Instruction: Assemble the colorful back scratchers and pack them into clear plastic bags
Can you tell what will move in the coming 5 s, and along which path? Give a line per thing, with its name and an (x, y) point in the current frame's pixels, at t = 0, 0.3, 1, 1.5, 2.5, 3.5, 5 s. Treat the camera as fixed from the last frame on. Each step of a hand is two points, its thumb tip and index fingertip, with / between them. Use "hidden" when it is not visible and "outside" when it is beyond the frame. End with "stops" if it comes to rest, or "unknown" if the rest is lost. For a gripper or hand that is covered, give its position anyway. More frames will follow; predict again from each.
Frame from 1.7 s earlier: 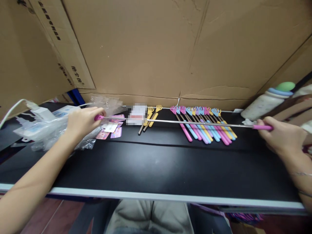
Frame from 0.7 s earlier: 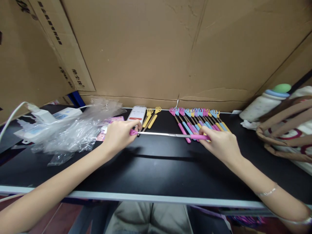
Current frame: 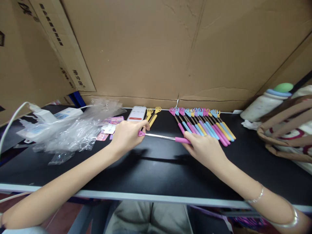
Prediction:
pink telescopic back scratcher: (167, 138) (167, 138) (170, 142) (169, 137) (167, 133) (165, 139) (163, 145)
left hand: (139, 131)/(146, 130) (139, 130)/(145, 130) (148, 139)/(141, 141) (148, 137)/(143, 137) (149, 131)/(146, 133) (154, 138)/(149, 139) (155, 143)/(150, 141)
right hand: (180, 140)/(187, 140) (178, 142)/(186, 142) (184, 144)/(192, 144) (183, 139)/(191, 138) (179, 137)/(183, 136) (175, 142)/(181, 141) (170, 146)/(167, 142)

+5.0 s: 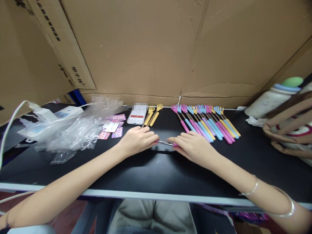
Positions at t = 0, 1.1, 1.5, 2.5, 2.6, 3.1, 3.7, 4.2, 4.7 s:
pink telescopic back scratcher: (167, 144) (177, 123) stops
metal rod with yellow claw: (153, 116) (153, 116) (153, 116) (157, 120) (159, 123) (171, 144) (155, 145) (157, 147) (160, 147)
yellow handle grip: (155, 119) (155, 119) (155, 119) (157, 126) (159, 129) (181, 151) (176, 149) (201, 125) (203, 129)
left hand: (158, 141)/(153, 139) (149, 136)/(151, 139) (150, 137)/(151, 140) (151, 138)/(152, 142) (152, 139)/(154, 142) (153, 140)/(155, 143) (155, 145)/(157, 144) (150, 143)/(155, 141) (174, 151)/(173, 143)
right hand: (174, 144)/(170, 141) (175, 118)/(172, 117) (175, 119)/(174, 119) (157, 124)/(156, 123) (158, 127)/(159, 126) (170, 148)/(169, 147) (172, 151)/(166, 147) (194, 114)/(190, 111) (196, 111)/(195, 112)

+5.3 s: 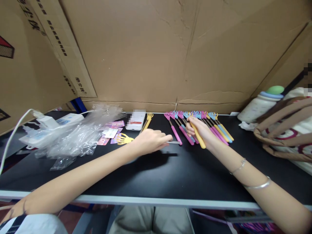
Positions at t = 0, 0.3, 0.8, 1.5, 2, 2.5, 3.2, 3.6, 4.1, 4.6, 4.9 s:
metal rod with yellow claw: (149, 141) (137, 132) (135, 131) (135, 131) (136, 133) (137, 134) stops
yellow handle grip: (198, 135) (193, 136) (186, 134) (176, 132) (178, 135) (178, 135) (178, 137) stops
left hand: (167, 143)/(166, 141) (157, 134)/(158, 131) (155, 131)/(159, 128) (154, 132)/(156, 130) (155, 134)/(158, 132) (156, 135)/(158, 133) (156, 136)/(158, 134) stops
right hand: (186, 118)/(190, 122) (184, 124)/(185, 122) (181, 124)/(175, 124) (169, 130)/(168, 130) (169, 136)/(168, 133) (168, 137)/(167, 135) (168, 138)/(168, 137) stops

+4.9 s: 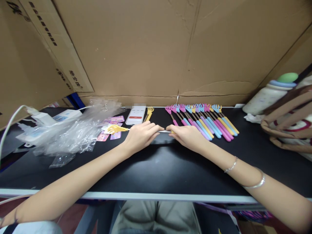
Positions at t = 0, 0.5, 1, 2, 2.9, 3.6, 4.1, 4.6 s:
metal rod with yellow claw: (139, 130) (139, 131) (138, 132) (149, 119) (149, 123) (145, 118) stops
yellow handle grip: (181, 133) (181, 132) (180, 132) (197, 119) (194, 125) (188, 119) (189, 119) (187, 113)
left hand: (159, 132)/(160, 130) (160, 132)/(160, 129) (160, 132)/(159, 130) (146, 121)/(140, 122) (146, 123)/(142, 121) (137, 117)/(137, 117) stops
right hand: (169, 134)/(169, 131) (169, 133)/(169, 132) (169, 133)/(169, 131) (186, 120)/(191, 121) (182, 125)/(187, 130) (187, 120)/(192, 124) (189, 119)/(191, 121) (191, 109)/(192, 110)

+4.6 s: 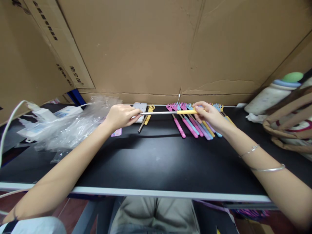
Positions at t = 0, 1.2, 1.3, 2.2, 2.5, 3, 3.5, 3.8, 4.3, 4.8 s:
yellow handle grip: (189, 112) (193, 113) (193, 113) (190, 113) (191, 114) (191, 114) (189, 114) (188, 116) (187, 117) (186, 119)
left hand: (140, 114)/(138, 113) (143, 115)/(143, 115) (144, 116)/(143, 115) (144, 118)/(140, 116) (145, 119)/(143, 117) (144, 119)/(145, 116) (145, 119)/(147, 116) (146, 120)/(146, 117) stops
right hand: (193, 107)/(194, 108) (199, 105)/(199, 103) (199, 105)/(200, 103) (194, 108)/(195, 107) (191, 108)/(194, 108) (189, 113)/(195, 115) (188, 111)/(194, 116) (187, 113)/(194, 119) (185, 117)/(191, 121) (184, 119)/(190, 122)

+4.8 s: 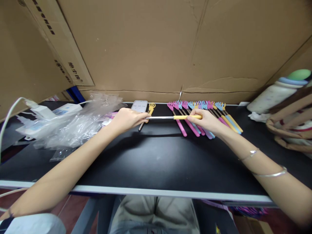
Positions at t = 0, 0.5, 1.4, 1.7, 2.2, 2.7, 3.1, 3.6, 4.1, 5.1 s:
metal rod with yellow claw: (148, 118) (148, 119) (153, 126) (153, 124) (151, 124) (149, 122) (150, 122) (150, 123) (151, 124) (150, 119)
yellow handle grip: (188, 117) (187, 118) (187, 126) (188, 126) (186, 125) (184, 123) (183, 122) (183, 122) (184, 121) (185, 120)
left hand: (148, 120)/(146, 117) (148, 122)/(147, 119) (152, 128)/(151, 125) (153, 126)/(150, 123) (151, 126)/(148, 123) (150, 123)/(147, 121) (150, 123)/(149, 120) (151, 124)/(150, 122) (153, 124)/(154, 127) (153, 121)/(152, 116)
right hand: (185, 117)/(192, 121) (183, 120)/(191, 121) (182, 128)/(185, 131) (185, 125)/(188, 133) (183, 125)/(187, 134) (181, 124)/(182, 127) (182, 123)/(183, 124) (182, 124)/(186, 125) (183, 122)/(188, 122) (183, 121)/(188, 122)

